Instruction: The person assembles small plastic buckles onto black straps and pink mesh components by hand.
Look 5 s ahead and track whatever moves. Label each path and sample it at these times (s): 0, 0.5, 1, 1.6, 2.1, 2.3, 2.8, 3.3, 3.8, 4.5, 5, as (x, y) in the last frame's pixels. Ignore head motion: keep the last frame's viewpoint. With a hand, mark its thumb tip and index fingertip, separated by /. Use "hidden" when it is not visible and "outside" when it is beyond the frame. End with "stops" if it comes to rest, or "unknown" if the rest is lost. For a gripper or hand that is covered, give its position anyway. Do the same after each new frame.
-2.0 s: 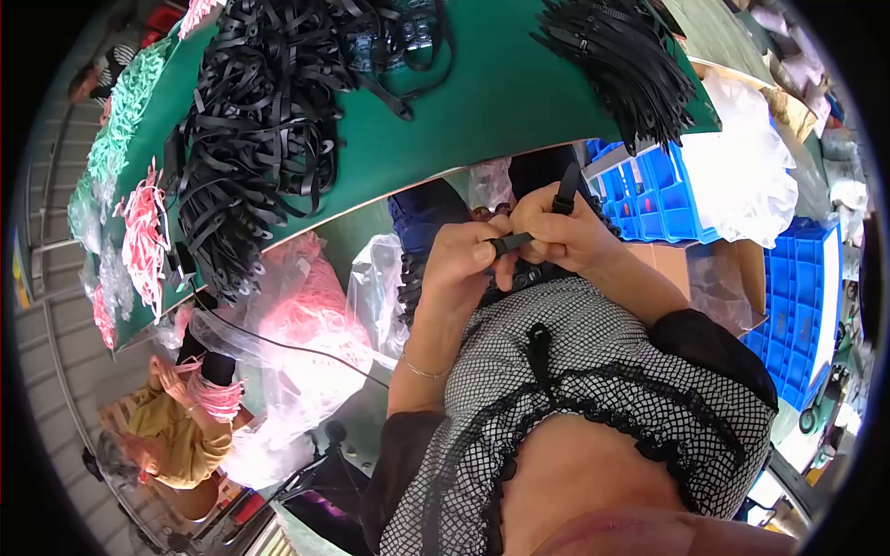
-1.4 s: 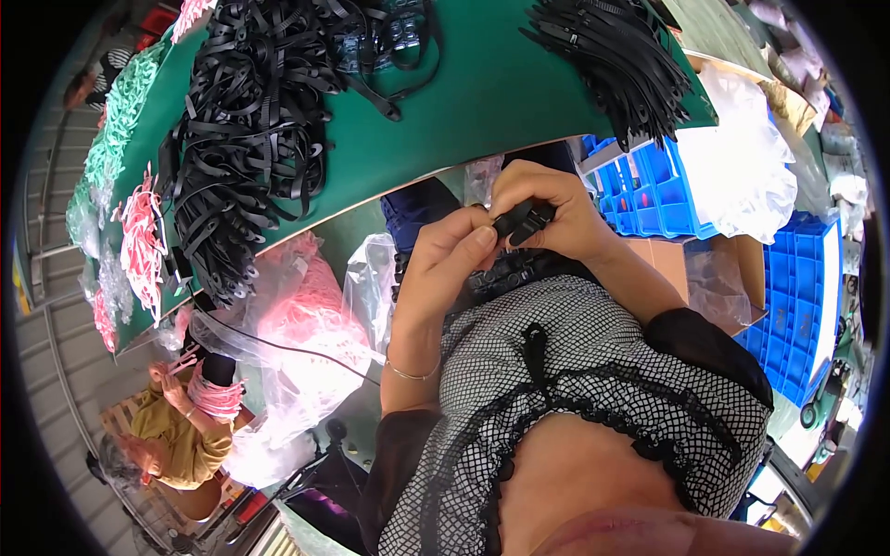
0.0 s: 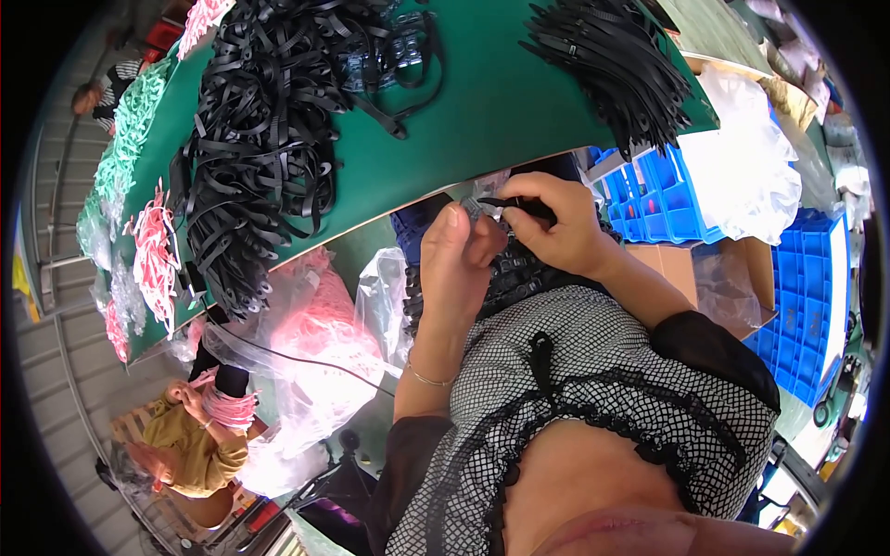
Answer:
black strap: (528, 207) (521, 230) (485, 217) (517, 228) (515, 229) (515, 234) (495, 233) (517, 229) (512, 227) (556, 217) (529, 226)
small translucent plastic buckle: (473, 206) (485, 220) (476, 223) (486, 230) (486, 235) (488, 234) (494, 231) (500, 229) (493, 242) (513, 239) (492, 245)
left hand: (446, 210)/(481, 225) (453, 215)/(484, 245) (483, 231)/(483, 230) (479, 234)/(486, 227) (483, 237)/(476, 239) (486, 243)/(476, 225) (503, 254)/(499, 258) (487, 233)/(507, 244) (478, 246)/(503, 253) (473, 266)/(481, 235) (471, 248)/(487, 249)
right hand: (510, 211)/(509, 194) (507, 227)/(504, 214) (498, 220)/(497, 215) (503, 241)/(494, 222) (499, 246)/(489, 224) (497, 251)/(485, 227) (499, 238)/(511, 249) (504, 238)/(505, 220) (514, 242)/(499, 222) (544, 241)/(539, 211) (517, 252)/(509, 226)

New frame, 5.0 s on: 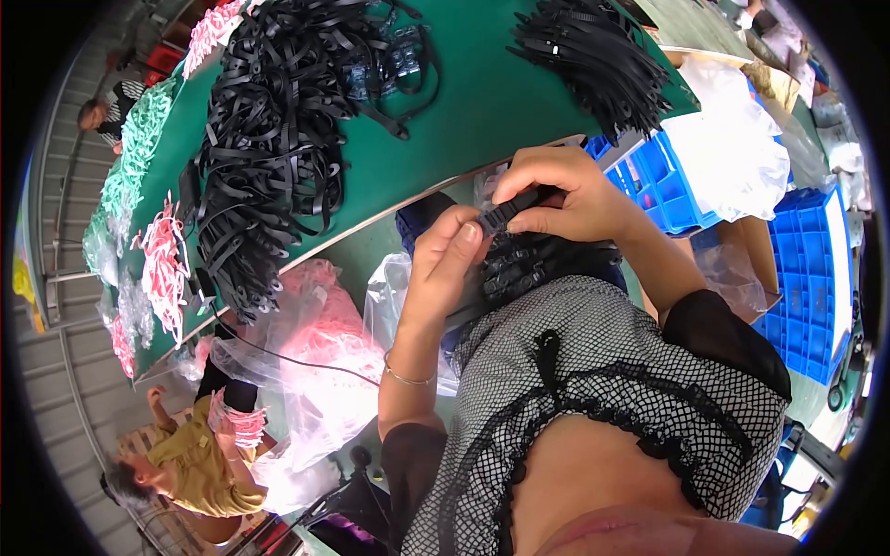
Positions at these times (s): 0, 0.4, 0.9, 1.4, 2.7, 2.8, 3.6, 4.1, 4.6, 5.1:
black strap: (526, 200) (529, 202) (539, 244) hidden hidden hidden hidden hidden hidden hidden
black strap: hidden hidden hidden hidden hidden hidden outside (616, 32) (569, 85) (524, 147)
left hand: (473, 224)/(488, 228) (480, 228)/(489, 230) (458, 327)/(459, 312) (452, 341)/(446, 328) (448, 91)/(445, 90) (431, 81)/(427, 75) (341, 82)/(338, 80) (414, 67)/(404, 63) (420, 65)/(414, 64) (443, 142)/(474, 153)
right hand: (516, 223)/(507, 198) (518, 230)/(508, 203) (561, 270)/(557, 257) (566, 209)/(560, 194) (577, 37)/(571, 28) (579, 34)/(571, 24) outside (599, 14)/(567, 24) (547, 80)/(526, 87) (511, 154)/(500, 141)

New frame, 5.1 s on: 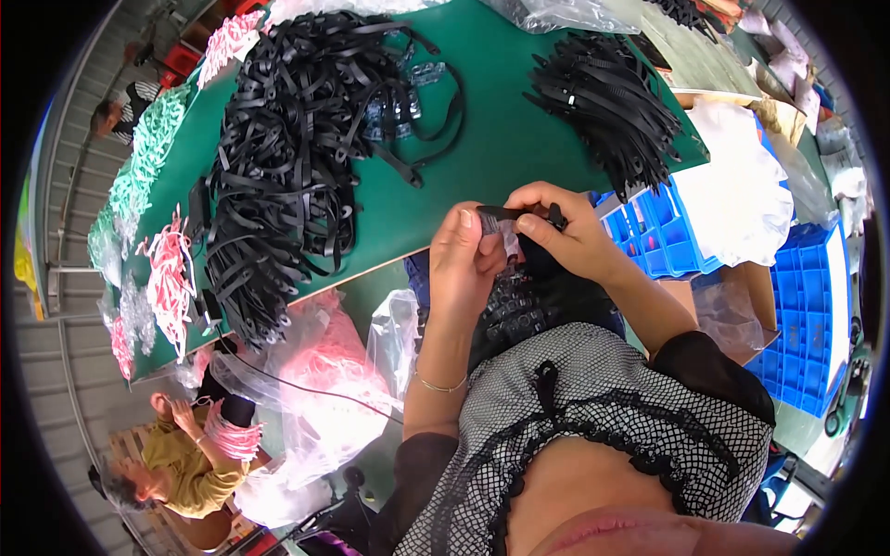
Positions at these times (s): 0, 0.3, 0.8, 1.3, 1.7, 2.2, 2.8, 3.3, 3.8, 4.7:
black strap: (535, 214) (525, 240) (536, 245) (533, 252) (518, 269) (523, 274) (521, 268) (513, 251) (524, 251) (528, 260)
small translucent plastic buckle: (488, 222) (476, 241) (501, 244) (503, 261) (484, 278) (497, 283) (494, 276) (487, 254) (497, 259) (494, 269)
left hand: (458, 206)/(487, 218) (445, 230)/(481, 236) (479, 240)/(492, 242) (491, 260)/(487, 247) (468, 270)/(475, 265) (485, 285)/(487, 285) (486, 277)/(493, 273) (470, 252)/(478, 248) (481, 264)/(488, 264) (511, 284)/(492, 264)
right hand: (522, 221)/(513, 206) (515, 251)/(510, 230) (520, 249)/(518, 233) (532, 252)/(518, 259) (502, 284)/(496, 264) (506, 286)/(501, 268) (500, 287)/(502, 264) (497, 260)/(493, 239) (509, 265)/(499, 246) (506, 268)/(517, 272)

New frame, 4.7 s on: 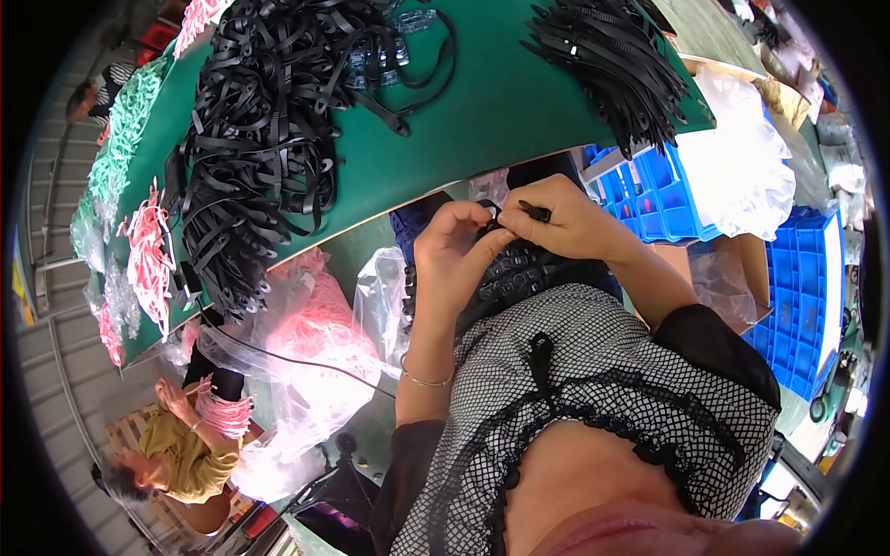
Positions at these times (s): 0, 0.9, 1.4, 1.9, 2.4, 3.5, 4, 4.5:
black strap: (528, 211) (537, 242) (534, 220) (525, 217) (512, 208) (514, 230) (512, 227) (526, 219)
small translucent plastic buckle: (491, 221) (506, 257) (505, 231) (476, 215) (474, 203) (494, 228) (495, 223) (505, 228)
left hand: (509, 238)/(488, 216) (496, 254)/(507, 259) (491, 231)/(506, 240) (446, 210)/(467, 199) (495, 215)/(489, 203) (477, 232)/(498, 246) (484, 230)/(489, 223) (489, 229)/(495, 232)
right hand: (504, 220)/(516, 225) (528, 249)/(531, 248) (515, 247)/(506, 219) (512, 230)/(507, 205) (500, 222)/(492, 201) (504, 216)/(497, 223) (528, 230)/(527, 222) (514, 246)/(511, 220)

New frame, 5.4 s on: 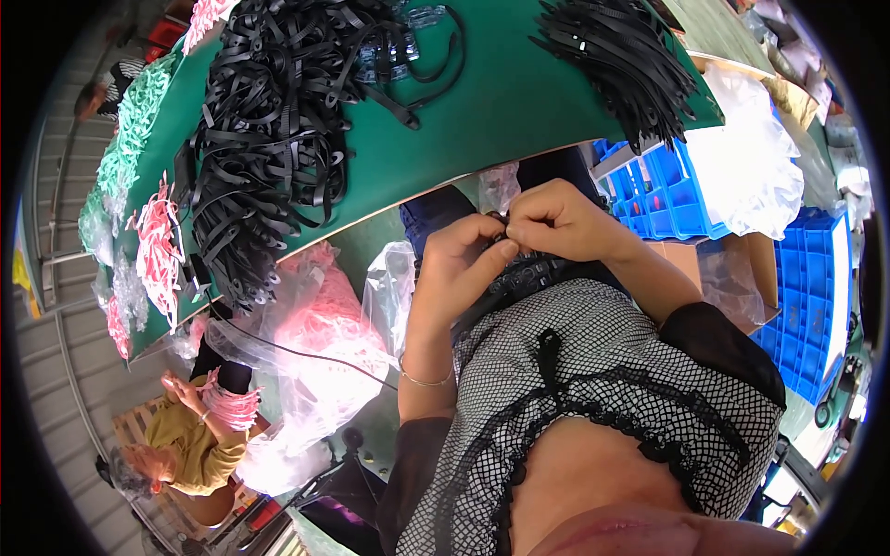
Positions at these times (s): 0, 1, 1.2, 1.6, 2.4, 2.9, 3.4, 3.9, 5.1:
black strap: (503, 222) (525, 207) (529, 205) (529, 211) hidden hidden hidden hidden hidden
black strap: hidden hidden hidden hidden hidden hidden (609, 28) (670, 48) (554, 174)
small translucent plastic buckle: hidden hidden hidden hidden hidden hidden hidden (446, 11) (497, 191)
left hand: (507, 245)/(501, 236) (501, 219)/(508, 229) (499, 221)/(507, 233) (484, 226)/(500, 229) (449, 337)/(447, 310) (478, 221)/(475, 196) (436, 27)/(434, 11) (448, 18)/(452, 18) (469, 184)/(503, 201)
right hand: (511, 230)/(525, 240) (522, 233)/(512, 205) (520, 229)/(510, 203) (523, 234)/(508, 208) (583, 148)/(582, 136) (599, 49)/(590, 41) (609, 33)/(605, 24) (649, 14)/(630, 9) (547, 168)/(534, 172)

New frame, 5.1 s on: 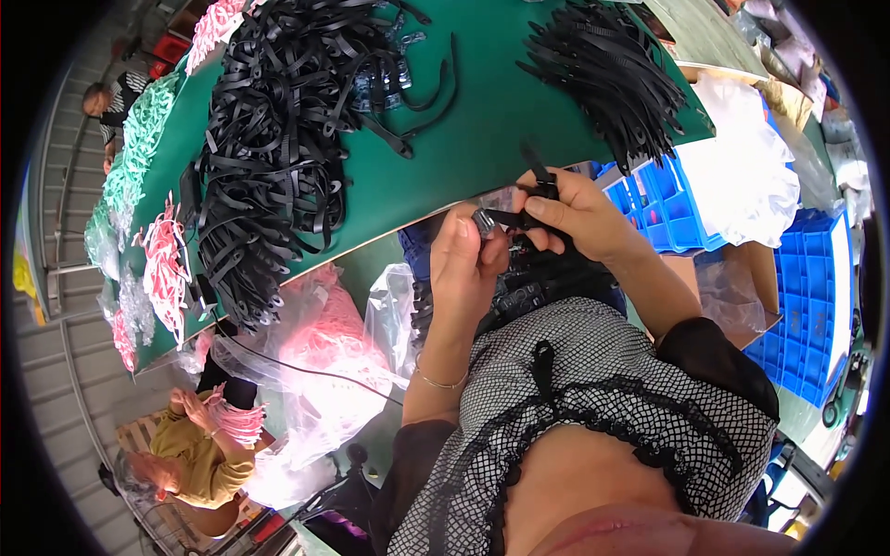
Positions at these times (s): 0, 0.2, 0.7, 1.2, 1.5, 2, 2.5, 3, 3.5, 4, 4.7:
black strap: (540, 202) (534, 203) (528, 212) (535, 205) (542, 217) (531, 234) (529, 222) (544, 253) (523, 247) (525, 224) (521, 228)
small translucent plastic buckle: (484, 221) (481, 224) (492, 228) (501, 233) (497, 245) (490, 247) (494, 264) (499, 281) (495, 252) (477, 244) (473, 233)
left hand: (456, 216)/(490, 230) (454, 218)/(491, 232) (478, 226)/(491, 229) (490, 230)/(494, 222) (487, 238)/(492, 230) (486, 245)/(479, 247) (504, 252)/(487, 237) (488, 280)/(502, 280) (487, 255)/(501, 263) (457, 255)/(471, 242) (449, 240)/(480, 238)
right hand: (532, 197)/(520, 200) (523, 207)/(514, 210) (506, 225)/(506, 208) (516, 218)/(509, 216) (509, 248)/(504, 227) (499, 259)/(493, 238) (504, 242)/(517, 252) (525, 263)/(536, 273) (503, 268)/(490, 243) (501, 248)/(492, 226) (502, 249)/(489, 221)

